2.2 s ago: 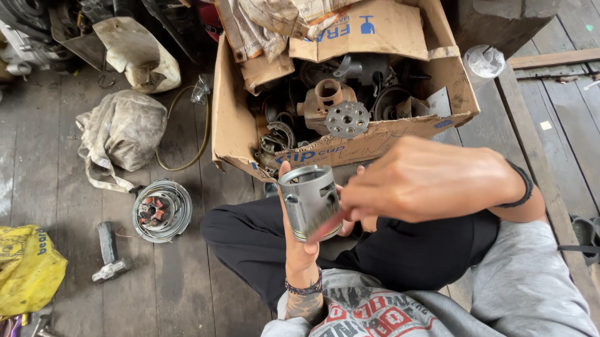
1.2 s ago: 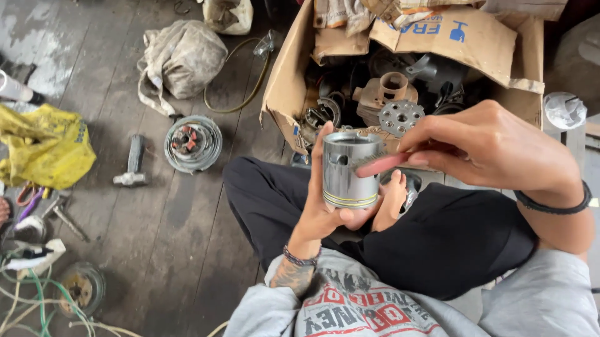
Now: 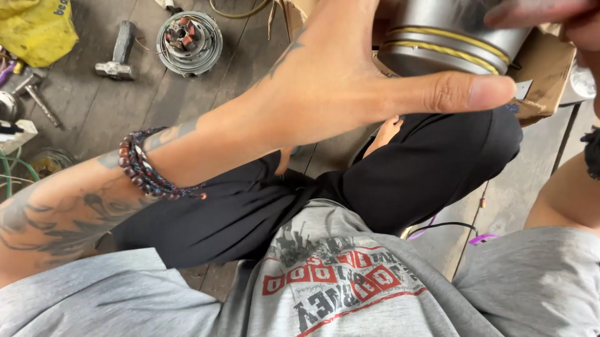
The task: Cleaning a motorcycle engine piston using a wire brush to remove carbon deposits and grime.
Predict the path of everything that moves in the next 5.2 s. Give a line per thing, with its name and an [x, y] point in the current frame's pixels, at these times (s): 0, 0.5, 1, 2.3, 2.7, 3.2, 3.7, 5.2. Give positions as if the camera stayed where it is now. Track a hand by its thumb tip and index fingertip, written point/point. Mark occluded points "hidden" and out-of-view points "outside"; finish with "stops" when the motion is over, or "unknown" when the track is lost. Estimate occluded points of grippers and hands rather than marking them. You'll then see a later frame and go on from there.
silver engine piston: [452, 30] [502, 52] [488, 92] [425, 115] [427, 106] [432, 106] [442, 120] [472, 62]
red-handled wire brush: hidden hidden [543, 161] [477, 82] [481, 72] [482, 103] [482, 148] [568, 65]
left hand: [486, 105]/[471, 14] [478, 137]/outside [451, 212]/outside [402, 164]/[419, 76] [401, 162]/[422, 71] [406, 165]/[429, 66] [418, 186]/[438, 78] [450, 167]/outside

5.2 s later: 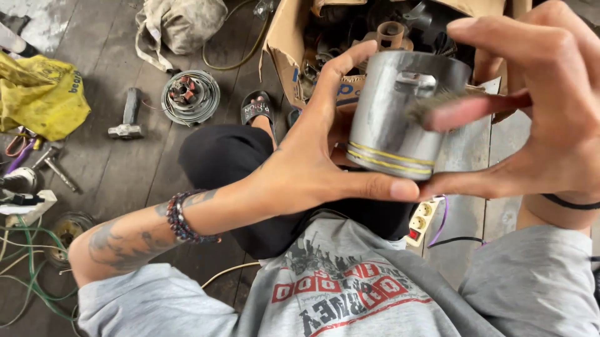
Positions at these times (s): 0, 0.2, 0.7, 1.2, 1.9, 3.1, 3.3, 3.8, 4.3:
silver engine piston: [405, 114] [383, 100] [362, 74] [357, 62] [350, 2] [338, 42] [338, 39] [336, 51] [340, 44]
red-handled wire brush: [483, 107] [429, 101] [391, 65] [379, 55] outside outside outside [372, 17] [371, 14]
left hand: [400, 195]/[376, 46] [377, 177]/[368, 47] [217, 119]/[216, 108] [251, 65]/[251, 54] [317, 5]/[372, 15] [308, 25]/[362, 27] [309, 22]/[366, 23] [307, 35]/[359, 34] [309, 25]/[362, 20]
right hand: [407, 185]/[463, 28] [394, 129]/[423, 36] [365, 110]/[387, 20] [368, 95]/[379, 15] [375, 12]/outside outside outside [380, 16]/[376, 4] [382, 1]/[377, 3]

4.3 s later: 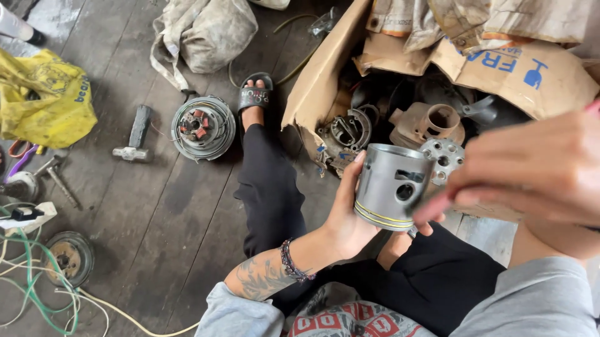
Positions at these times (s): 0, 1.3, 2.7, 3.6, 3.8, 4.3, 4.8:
silver engine piston: [392, 187] [386, 186] [392, 200] [385, 188] [392, 186] [393, 196] [395, 194]
red-handled wire brush: [441, 201] [435, 171] [478, 204] [456, 186] [438, 189] [432, 224] [426, 216]
left hand: [359, 153]/[425, 164] [352, 165]/[406, 156] [372, 195]/[422, 166] [351, 169]/[409, 152] [352, 150]/[413, 143] [368, 205]/[411, 160] [366, 188]/[409, 158]
right hand: [460, 191]/[452, 191] [463, 174]/[454, 162] [508, 207]/[498, 191] [484, 187]/[477, 176] [461, 189]/[461, 173] [459, 221]/[462, 212] [458, 219]/[426, 208]

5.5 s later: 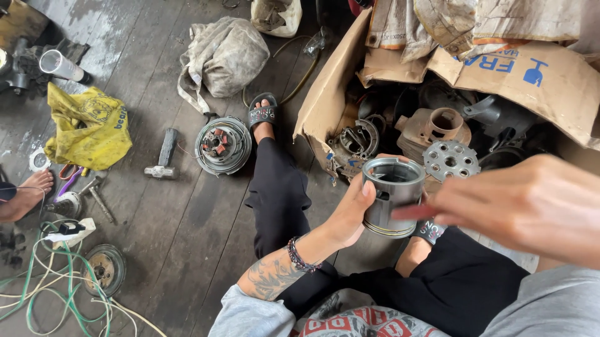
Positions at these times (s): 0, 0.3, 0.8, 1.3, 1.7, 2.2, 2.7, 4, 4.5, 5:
red-handled wire brush: [420, 213] [414, 223] [429, 192] [413, 213] [413, 223] [421, 197] [407, 214] [423, 195] [404, 213] [417, 198]
left hand: [369, 188]/[405, 164] [373, 188]/[404, 165] [369, 185]/[402, 163] [366, 183]/[405, 168] [368, 185]/[404, 169] [366, 183]/[403, 164] [368, 176]/[401, 165] [370, 193]/[403, 173] [355, 168]/[395, 161] [370, 192]/[388, 160]
right hand: [446, 219]/[419, 205] [452, 228]/[439, 213] [452, 197]/[409, 189] [457, 217]/[424, 207] [458, 225]/[420, 215] [451, 211]/[426, 204] [453, 220]/[421, 208] [450, 212]/[408, 193] [454, 217]/[411, 205] [448, 206]/[402, 192]

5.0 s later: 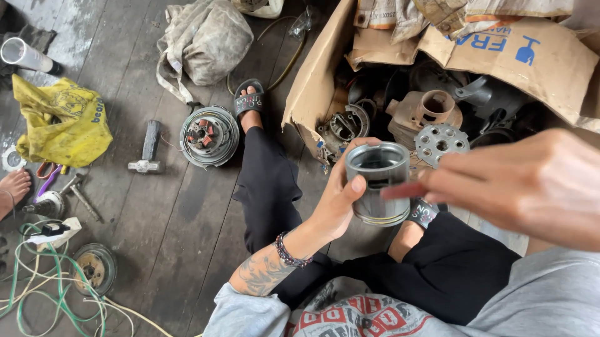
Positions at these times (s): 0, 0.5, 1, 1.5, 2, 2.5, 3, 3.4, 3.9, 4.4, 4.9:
silver engine piston: [379, 183] [368, 181] [374, 180] [372, 182] [370, 183] [368, 199] [366, 184] [370, 178] [378, 165] [377, 175] [371, 187]
red-handled wire brush: [411, 189] [403, 183] [388, 217] [403, 184] [389, 218] [391, 193] [397, 210] [402, 193] [392, 184] [402, 171] [393, 198]
left hand: [361, 183]/[379, 148] [338, 167]/[386, 154] [345, 174]/[387, 158] [338, 166]/[383, 156] [336, 166]/[389, 157] [336, 167]/[393, 165] [325, 156]/[383, 155] [328, 151]/[387, 151] [339, 148]/[384, 141] [335, 160]/[384, 145] [330, 155]/[391, 157]
right hand: [443, 196]/[395, 183] [438, 193]/[417, 179] [447, 217]/[426, 206] [455, 191]/[428, 179] [452, 219]/[424, 204] [437, 185]/[416, 174] [447, 203]/[434, 199] [442, 197]/[429, 188] [433, 181]/[410, 174] [429, 176]/[423, 161] [432, 196]/[397, 189]

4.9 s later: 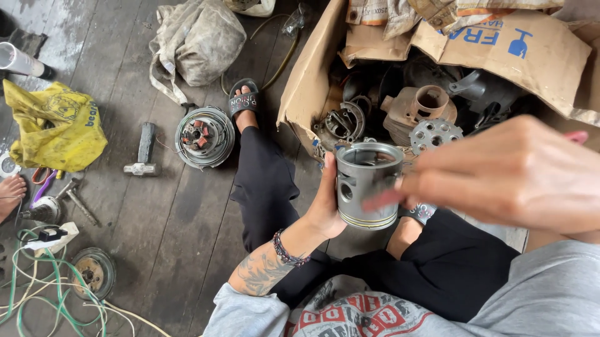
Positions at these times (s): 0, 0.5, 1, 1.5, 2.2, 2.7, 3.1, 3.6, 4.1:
red-handled wire brush: [389, 198] [377, 233] [377, 204] [390, 195] [398, 200] [411, 198] [405, 202] [413, 212] [412, 201]
left hand: [327, 154]/[388, 155] [329, 154]/[387, 155] [329, 150]/[383, 152] [327, 165]/[378, 151] [342, 192]/[385, 151] [347, 183]/[389, 157] stops
right hand: [429, 194]/[393, 188] [423, 247]/[394, 231] [425, 208]/[379, 198] [440, 195]/[411, 185] [447, 202]/[420, 193] [465, 194]/[432, 193] [457, 202]/[424, 197] [428, 224]/[407, 216] [439, 212]/[413, 201]

